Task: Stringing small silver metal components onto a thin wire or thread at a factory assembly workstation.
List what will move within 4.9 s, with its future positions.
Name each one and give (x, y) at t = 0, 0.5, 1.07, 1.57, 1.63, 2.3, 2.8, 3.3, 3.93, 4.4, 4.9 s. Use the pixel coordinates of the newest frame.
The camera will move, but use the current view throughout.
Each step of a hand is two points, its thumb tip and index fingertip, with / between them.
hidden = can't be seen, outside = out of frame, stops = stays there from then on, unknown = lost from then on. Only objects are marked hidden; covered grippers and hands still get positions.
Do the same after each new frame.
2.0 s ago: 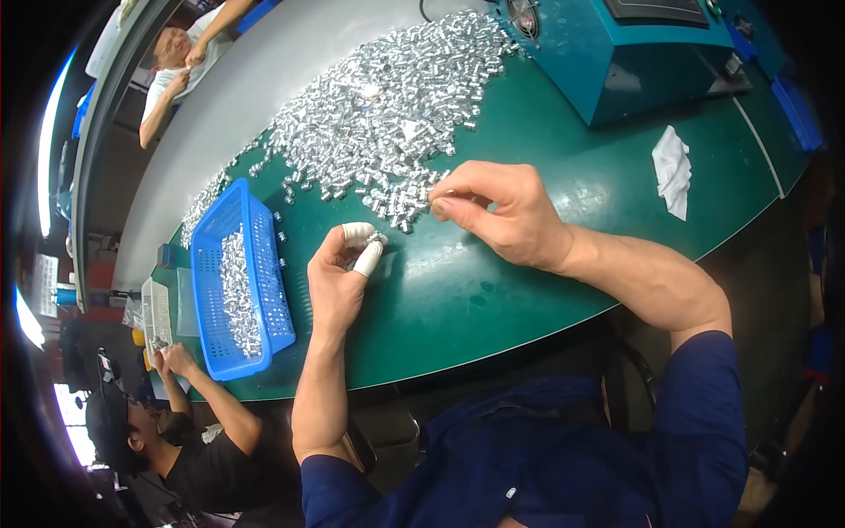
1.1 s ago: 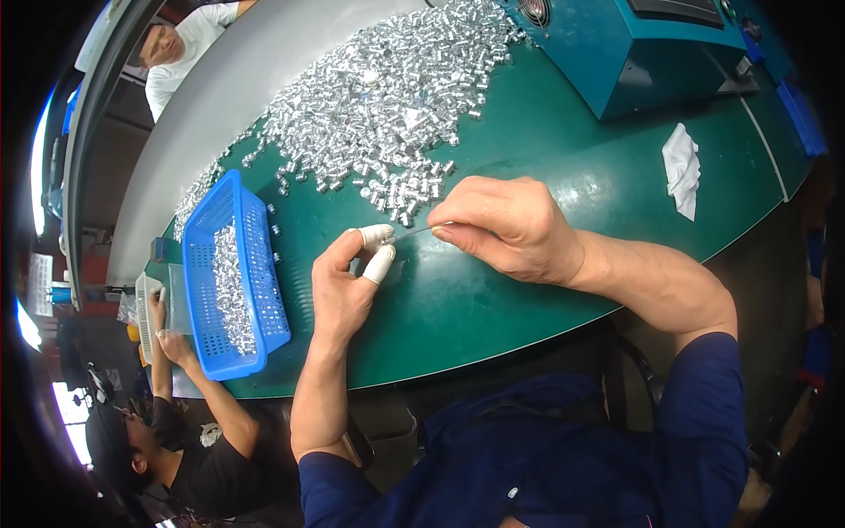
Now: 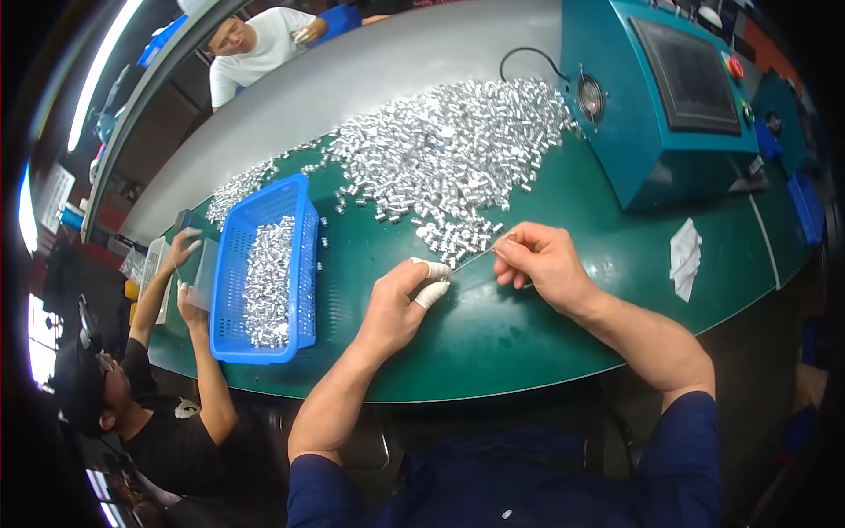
thin metal wire with looped end: (475, 257) (476, 255) (466, 256) (468, 254) (465, 255) (466, 241) (470, 239) (469, 238) (458, 247) (468, 261) (465, 273)
small silver metal component: (445, 277) (439, 263) (432, 263) (431, 257) (430, 258) (428, 250) (432, 247) (433, 246) (424, 255) (434, 267) (434, 277)
left hand: (443, 288)/(444, 273) (437, 273)/(439, 257) (429, 269)/(436, 255) (428, 267)/(432, 252) (428, 268)/(433, 253) (429, 258)/(433, 243) (429, 257)/(434, 242) (431, 256)/(436, 241) (421, 261)/(428, 247) (433, 277)/(436, 262) (434, 283)/(436, 264)
right hand: (500, 244)/(496, 254) (503, 249)/(498, 259) (501, 258)/(497, 245) (500, 247)/(493, 244) (499, 249)/(495, 243) (687, 470)/(655, 471) outside unknown

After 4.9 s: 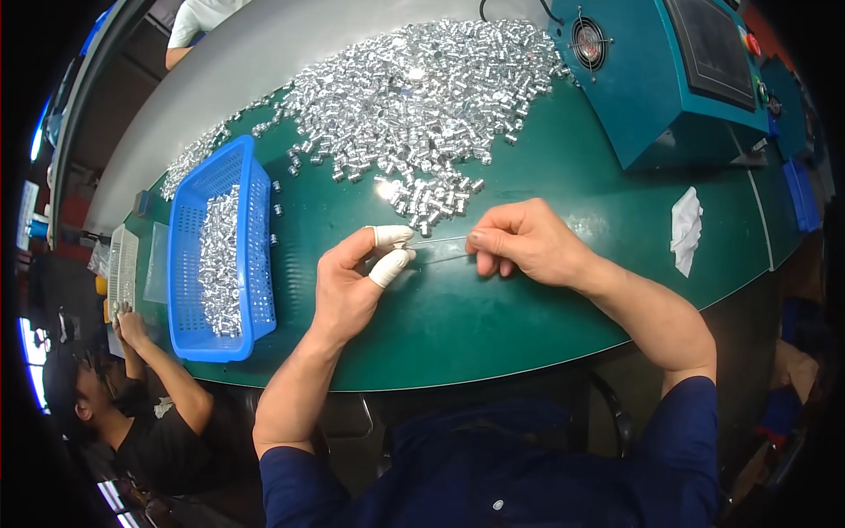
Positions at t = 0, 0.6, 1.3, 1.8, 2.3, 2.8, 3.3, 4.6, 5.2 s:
right hand: (478, 245)/(469, 230) (488, 237)/(486, 221) (475, 231)/(469, 233) (477, 232)/(470, 226) (469, 251)/(469, 247) (470, 236)/(467, 237) (463, 235)/(472, 251) (478, 240)/(476, 224) (473, 229)/(474, 226)

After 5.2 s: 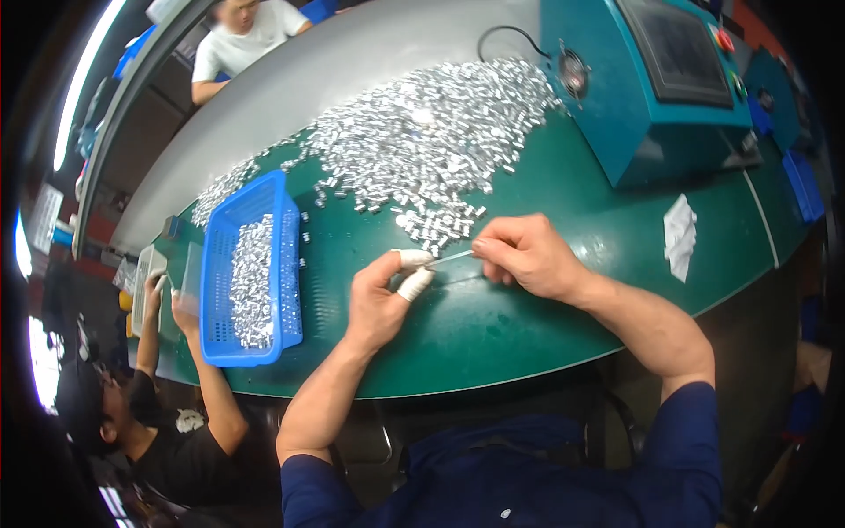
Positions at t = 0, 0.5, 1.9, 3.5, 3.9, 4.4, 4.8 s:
right hand: (479, 253)/(480, 250) (484, 255)/(483, 263) (489, 268)/(490, 264) (482, 263)/(490, 271) (481, 281)/(483, 277) (477, 260)/(486, 275) (484, 243)/(486, 249)

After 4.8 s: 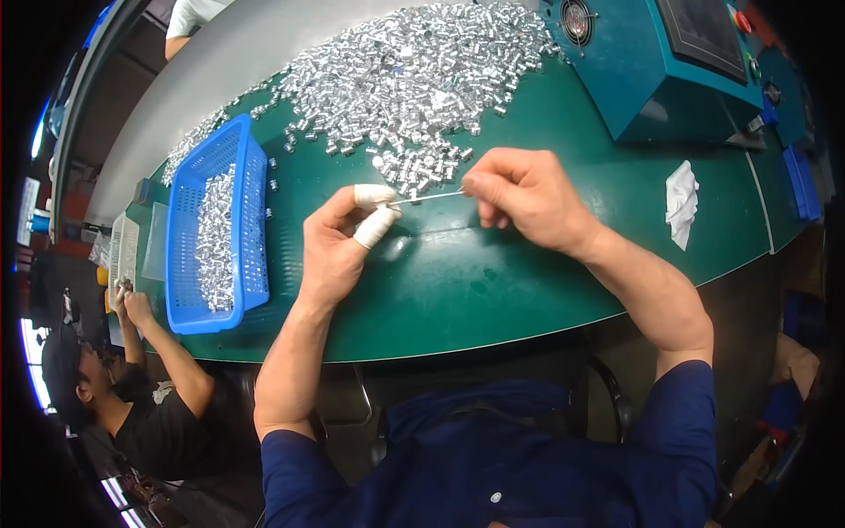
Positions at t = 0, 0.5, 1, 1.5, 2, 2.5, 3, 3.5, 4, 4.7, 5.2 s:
thin metal wire with looped end: (430, 197) (426, 191) (424, 203) (423, 216) (428, 208) (432, 203) (440, 207) (449, 207) (455, 202) (484, 176) (492, 168)
small silver metal component: (391, 205) (376, 197) (380, 205) (385, 203) (391, 200) (397, 200) (406, 206) (416, 213) (421, 210) (422, 194) (418, 197)
left hand: (390, 213)/(389, 194) (386, 208)/(376, 190) (394, 215)/(376, 198) (399, 215)/(381, 195) (391, 212)/(384, 195) (403, 214)/(391, 197) (416, 219)/(407, 194) (426, 222)/(423, 204) (424, 215)/(422, 205) (428, 203)/(420, 204) (415, 197)/(409, 202)
right hand: (470, 181)/(473, 189) (478, 185)/(479, 186) (474, 198)/(477, 195) (468, 225)/(475, 224) (473, 220)/(479, 221) (473, 202)/(468, 200) (475, 201)/(472, 207) (477, 200)/(475, 201) (482, 215)/(480, 207) (492, 154)/(488, 158) (499, 157)/(503, 160)

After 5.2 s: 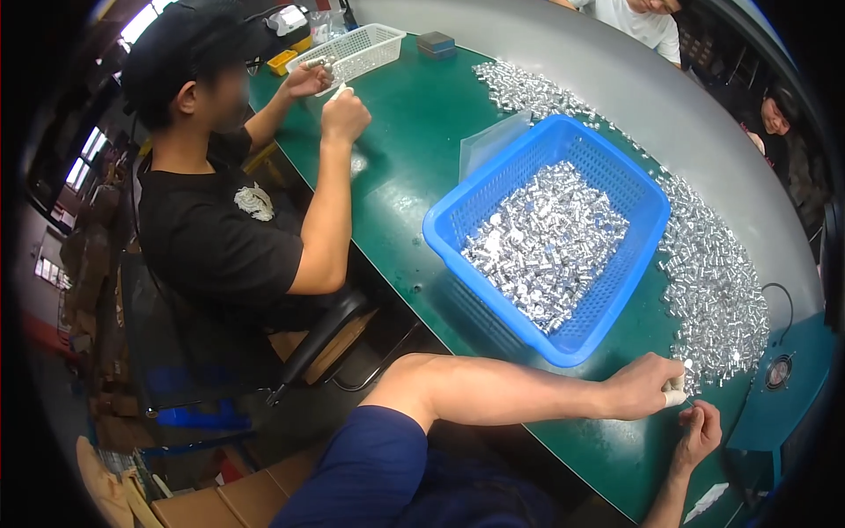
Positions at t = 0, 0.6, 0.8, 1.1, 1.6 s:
right hand: (700, 407)/(695, 405) (685, 423)/(688, 417) (685, 424)/(699, 410) (696, 425)/(704, 417) (686, 420)/(689, 415)

